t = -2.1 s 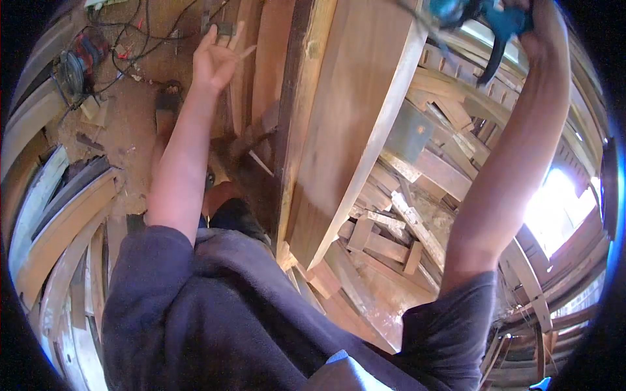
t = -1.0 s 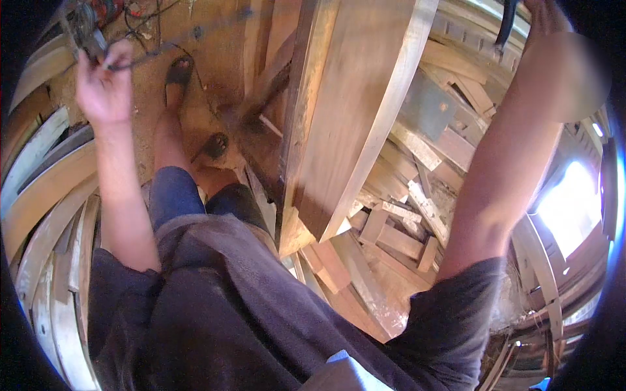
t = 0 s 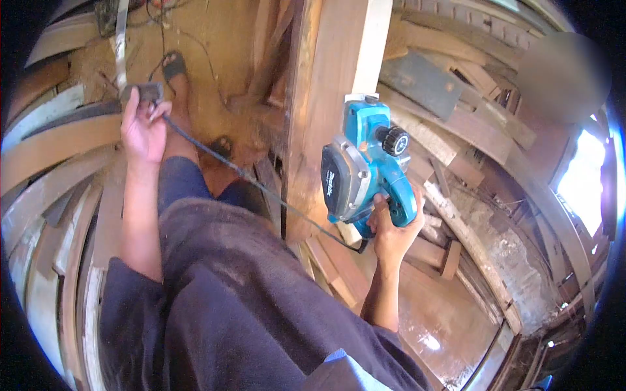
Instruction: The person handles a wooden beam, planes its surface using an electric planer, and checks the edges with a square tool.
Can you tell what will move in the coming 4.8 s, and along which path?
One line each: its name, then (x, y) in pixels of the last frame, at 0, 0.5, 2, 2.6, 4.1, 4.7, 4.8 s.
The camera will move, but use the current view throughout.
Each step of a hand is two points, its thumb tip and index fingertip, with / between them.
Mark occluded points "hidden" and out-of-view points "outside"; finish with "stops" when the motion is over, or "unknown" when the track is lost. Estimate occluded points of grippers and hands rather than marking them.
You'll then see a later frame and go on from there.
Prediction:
teal electric planer with cord: (365, 171) outside outside hidden hidden hidden hidden
metal try square with dark handle: (139, 93) (112, 1) hidden hidden hidden hidden hidden
left hand: (133, 90)/(141, 89) (107, 5)/(112, 1) unknown
right hand: (379, 196)/(391, 185) outside outside unknown

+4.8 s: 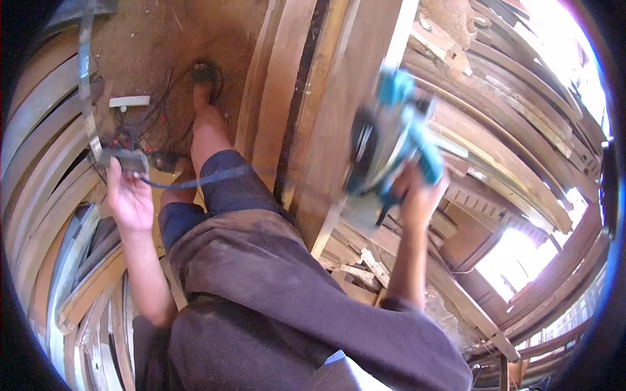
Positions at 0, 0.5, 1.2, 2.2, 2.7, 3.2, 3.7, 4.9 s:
teal electric planer with cord: (391, 145) (421, 36) hidden (378, 156) (383, 144) (444, 13) (424, 52) outside
metal try square with dark handle: (120, 159) (127, 101) outside (406, 27) (393, 31) (125, 32) (101, 93) (101, 29)
left hand: (108, 162)/(114, 149) (120, 100)/(126, 92) (115, 5)/outside (392, 27)/(393, 19) (377, 30)/(375, 21) (136, 27)/(133, 33) (105, 93)/(105, 98) (106, 24)/(108, 28)
right hand: (410, 161)/(414, 160) (448, 55)/(452, 59) outside (395, 185)/(404, 177) (401, 170)/(411, 162) outside (452, 54)/(456, 63) unknown

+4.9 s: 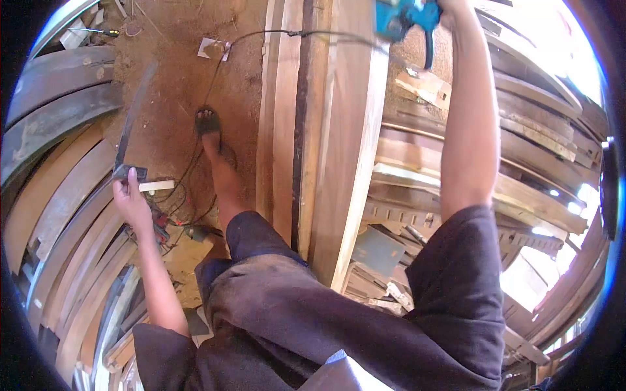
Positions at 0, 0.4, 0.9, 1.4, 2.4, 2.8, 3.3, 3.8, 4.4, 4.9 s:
teal electric planer with cord: (403, 16) (364, 234) outside hidden hidden (414, 49) (398, 60) outside (403, 87) outside
metal try square with dark handle: (127, 173) (138, 213) (127, 149) (120, 131) (109, 101) (116, 150) (114, 126) (119, 31) (113, 86) (113, 114)
left hand: (130, 170)/(131, 169) (140, 211)/(142, 212) (131, 147)/(134, 150) unknown
right hand: outside (378, 248)/(386, 240) outside unknown

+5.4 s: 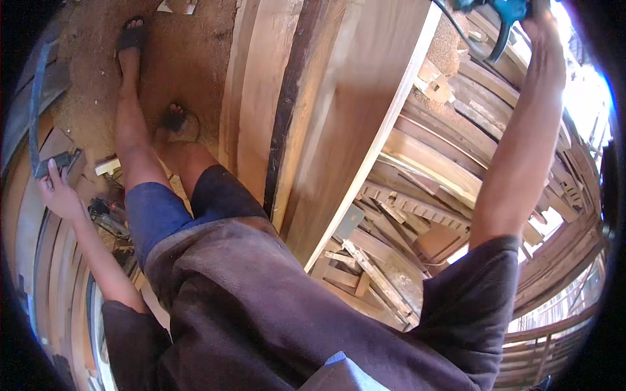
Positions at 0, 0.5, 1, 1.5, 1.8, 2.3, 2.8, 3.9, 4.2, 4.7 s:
teal electric planer with cord: (494, 10) (360, 226) (455, 67) (466, 50) (473, 41) (462, 32) hidden (436, 80) outside hidden
metal try square with dark handle: (51, 166) (63, 170) (55, 150) (33, 148) (34, 156) (54, 42) hidden hidden hidden hidden
left hand: (51, 164)/(54, 163) (65, 169)/(69, 169) (55, 148)/(59, 149) (35, 145)/(39, 146) (36, 153)/(43, 155) (57, 38)/(61, 40) unknown
right hand: outside (373, 245)/(381, 237) (485, 88)/(483, 96) unknown

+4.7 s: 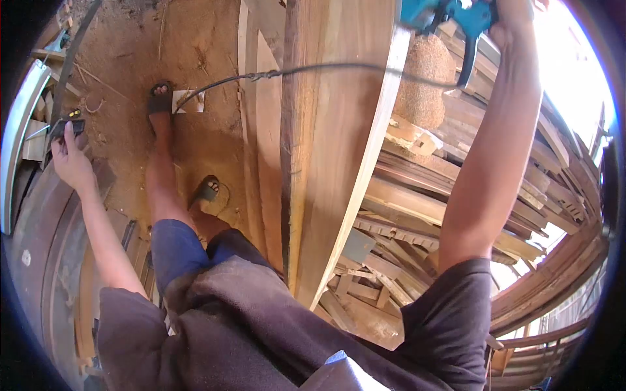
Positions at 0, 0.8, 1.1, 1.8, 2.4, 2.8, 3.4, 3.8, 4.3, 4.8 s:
teal electric planer with cord: (445, 16) (442, 37) (480, 13) (345, 266) (378, 207) (414, 111) outside outside (355, 238) outside
metal try square with dark handle: (65, 128) (91, 181) (68, 123) (125, 212) (118, 221) (98, 183) (84, 112) (77, 107) (106, 167) (73, 118)
left hand: (67, 128)/(68, 125) (90, 178)/(95, 182) (71, 122)/(72, 122) (129, 211)/(128, 208) (119, 220)/(122, 219) (100, 182)/(105, 185) (86, 111)/(90, 113) (80, 105)/(83, 107) (109, 165)/(112, 165) (75, 116)/(80, 118)
right hand: outside (468, 36)/(468, 40) outside (355, 284)/(361, 279) (394, 227)/(397, 229) (441, 131)/(447, 139) outside unknown

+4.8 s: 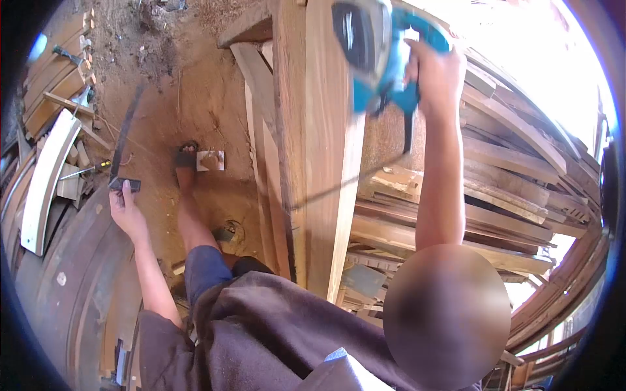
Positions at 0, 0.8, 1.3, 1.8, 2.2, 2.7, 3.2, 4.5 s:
teal electric planer with cord: (381, 47) (354, 232) (380, 63) (383, 16) (385, 192) (387, 209) (380, 211) (374, 138)
metal try square with dark handle: (122, 184) (119, 162) (103, 141) (116, 82) (179, 42) outside hidden (125, 189)
left hand: (125, 183)/(128, 184) (121, 161)/(123, 161) (106, 138)/(108, 139) (119, 80)/(120, 79) (184, 48)/(184, 40) outside outside (127, 190)/(127, 195)
right hand: (409, 41)/(410, 49) (369, 257)/(378, 249) (406, 74)/(411, 70) outside (411, 207)/(415, 199) (409, 220)/(417, 215) (400, 236)/(407, 233) (403, 150)/(402, 154)

